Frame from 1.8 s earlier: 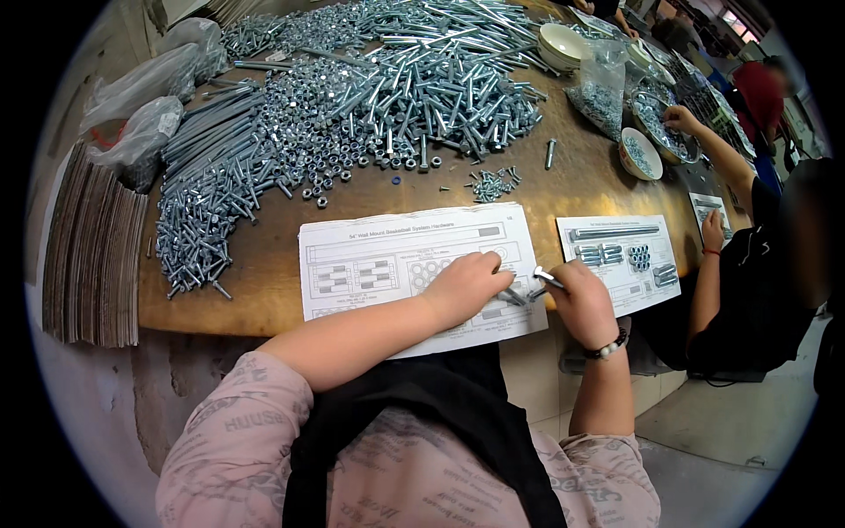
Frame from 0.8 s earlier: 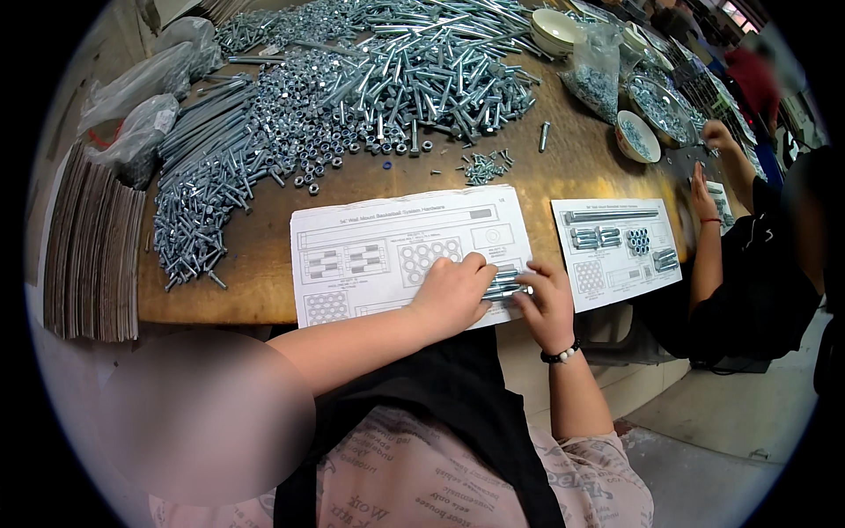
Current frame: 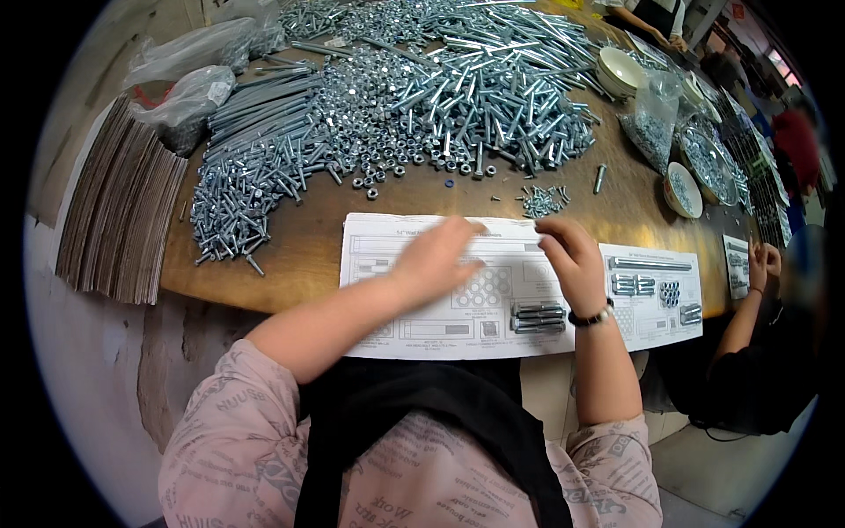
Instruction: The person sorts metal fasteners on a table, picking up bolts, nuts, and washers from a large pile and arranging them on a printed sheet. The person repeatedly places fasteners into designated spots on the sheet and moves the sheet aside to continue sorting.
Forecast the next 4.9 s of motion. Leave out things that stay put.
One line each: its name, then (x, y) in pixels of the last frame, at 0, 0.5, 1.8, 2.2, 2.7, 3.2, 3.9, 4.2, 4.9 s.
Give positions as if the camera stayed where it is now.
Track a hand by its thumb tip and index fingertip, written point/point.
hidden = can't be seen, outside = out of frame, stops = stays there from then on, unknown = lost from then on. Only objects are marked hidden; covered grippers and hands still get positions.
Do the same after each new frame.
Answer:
pair of lock nuts: hidden hidden (373, 196) (378, 192) (378, 192) (419, 215) (457, 273) (458, 273) (474, 276)
pair of lock nuts: hidden hidden (449, 205) (445, 192) (441, 208) (466, 218) (544, 285) (537, 286) (496, 276)
left hand: (475, 265)/(476, 229) (356, 196)/(362, 176) (375, 206)/(379, 197) (378, 189)/(380, 185) (375, 201)/(380, 186) (418, 225)/(418, 211) (456, 283)/(459, 266) (457, 283)/(461, 267) (463, 275)/(479, 268)
right hand: (543, 241)/(539, 224) (482, 186)/(477, 162) (450, 209)/(447, 202) (446, 192)/(444, 186) (442, 204)/(439, 196) (467, 221)/(466, 213) (538, 294)/(534, 280) (542, 293)/(536, 282) (498, 282)/(494, 267)

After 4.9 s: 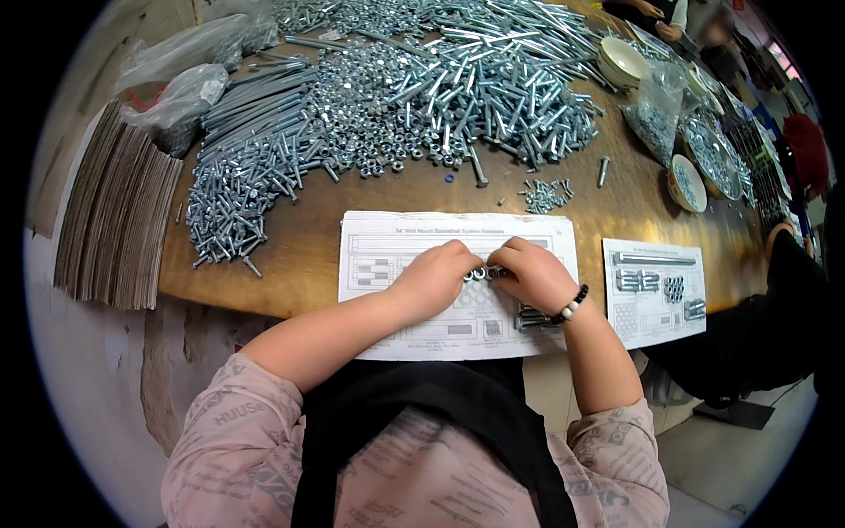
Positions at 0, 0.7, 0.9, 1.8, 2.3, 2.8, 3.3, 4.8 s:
pair of lock nuts: hidden (378, 176) (380, 176) (446, 269) (478, 283) (478, 288) (478, 288) hidden
pair of lock nuts: hidden (395, 169) (399, 175) (507, 268) (496, 282) (502, 286) (502, 286) hidden
pair of lock nuts: hidden hidden hidden hidden hidden hidden (402, 148) (488, 296)
pair of lock nuts: hidden hidden hidden hidden hidden hidden (419, 173) (502, 294)
left hand: (463, 272)/(479, 265) (377, 188)/(377, 173) (380, 189)/(378, 171) (443, 280)/(444, 262) (475, 299)/(481, 266) (409, 194)/(408, 169) (399, 170)/(398, 158) (481, 306)/(482, 288)
right hand: (499, 279)/(494, 263) (392, 178)/(401, 160) (397, 187)/(399, 172) (506, 281)/(501, 263) (497, 295)/(493, 263) (473, 210)/(470, 192) (423, 178)/(425, 175) (504, 308)/(512, 299)

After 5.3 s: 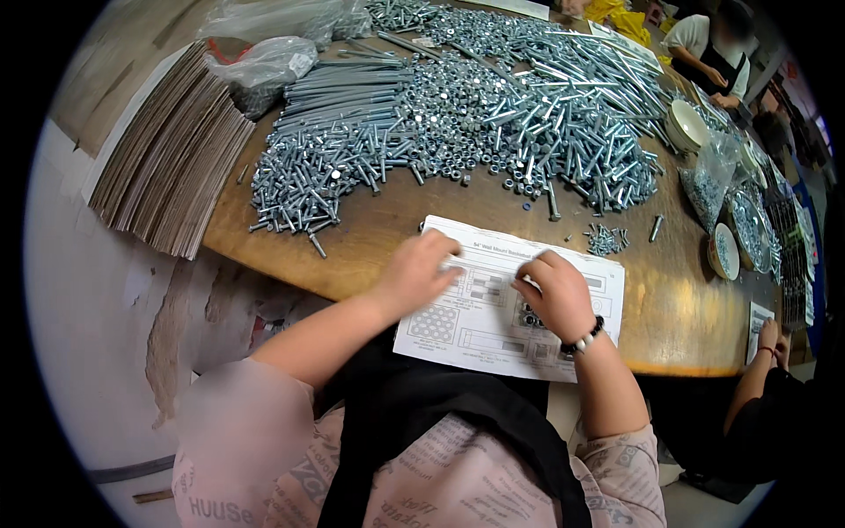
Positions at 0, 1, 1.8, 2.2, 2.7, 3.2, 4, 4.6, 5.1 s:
bunch of short bolts: hidden (335, 241) (435, 273) (442, 280) (449, 285) stops
bunch of short bolts: hidden (364, 202) (465, 227) (455, 269) (459, 276) (451, 275) stops
bunch of short bolts: hidden hidden hidden hidden hidden hidden (326, 236) (502, 307) (495, 295)
bunch of short bolts: hidden hidden hidden hidden hidden hidden (375, 208) (501, 261) (500, 293)
left hand: (459, 272)/(456, 254) (332, 248)/(338, 235) (430, 279)/(432, 268) (440, 286)/(450, 259) (445, 295)/(456, 268) (425, 274)/(425, 243) (329, 243)/(325, 234) (489, 309)/(495, 298) (488, 297)/(499, 278)
right hand: (517, 285)/(523, 279) (374, 205)/(380, 202) (451, 240)/(457, 236) (461, 282)/(465, 270) (472, 304)/(480, 286) (443, 264)/(445, 250) (387, 215)/(385, 211) (520, 276)/(510, 268) (513, 317)/(505, 309)

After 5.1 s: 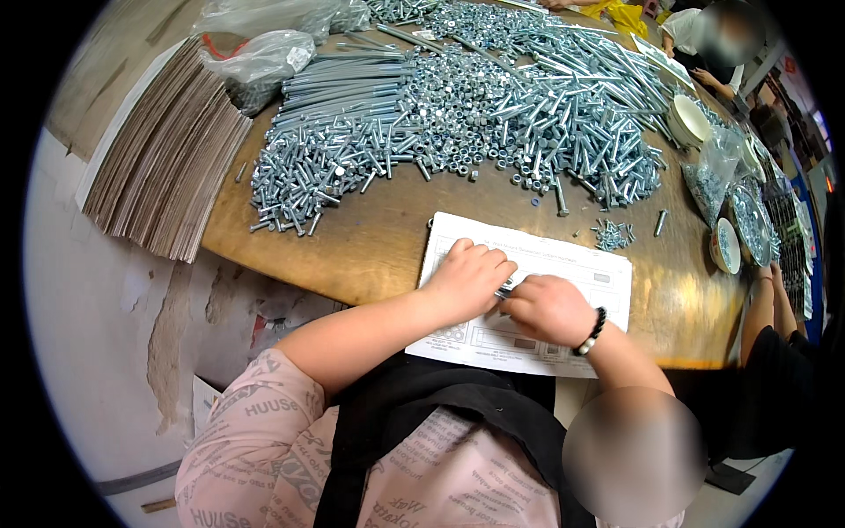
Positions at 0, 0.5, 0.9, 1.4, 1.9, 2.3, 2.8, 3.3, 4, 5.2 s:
printed hardware sheet: (522, 296) (522, 296) (522, 296) (522, 296) (522, 296) (522, 296) (522, 296) (522, 296) (522, 303) (547, 313)
pair of long bolts: hidden hidden hidden hidden (364, 92) (359, 34) (531, 191) (508, 256) (572, 270) (572, 270)
left hand: (496, 294)/(506, 274) (494, 300)/(502, 278) (492, 300)/(502, 278) (470, 207)/(468, 186) (382, 123)/(386, 112) (373, 50)/(372, 35) (518, 252)/(545, 246) (444, 254)/(452, 238) (433, 250)/(441, 235) (462, 242)/(476, 225)
right hand: (522, 313)/(513, 306) (522, 309)/(532, 296) (524, 304)/(528, 293) (537, 290)/(543, 276) (520, 272)/(525, 257) (519, 246)/(519, 236) (527, 212)/(513, 196) (559, 265)/(551, 250) (614, 277)/(614, 269) (631, 374)/(629, 365)

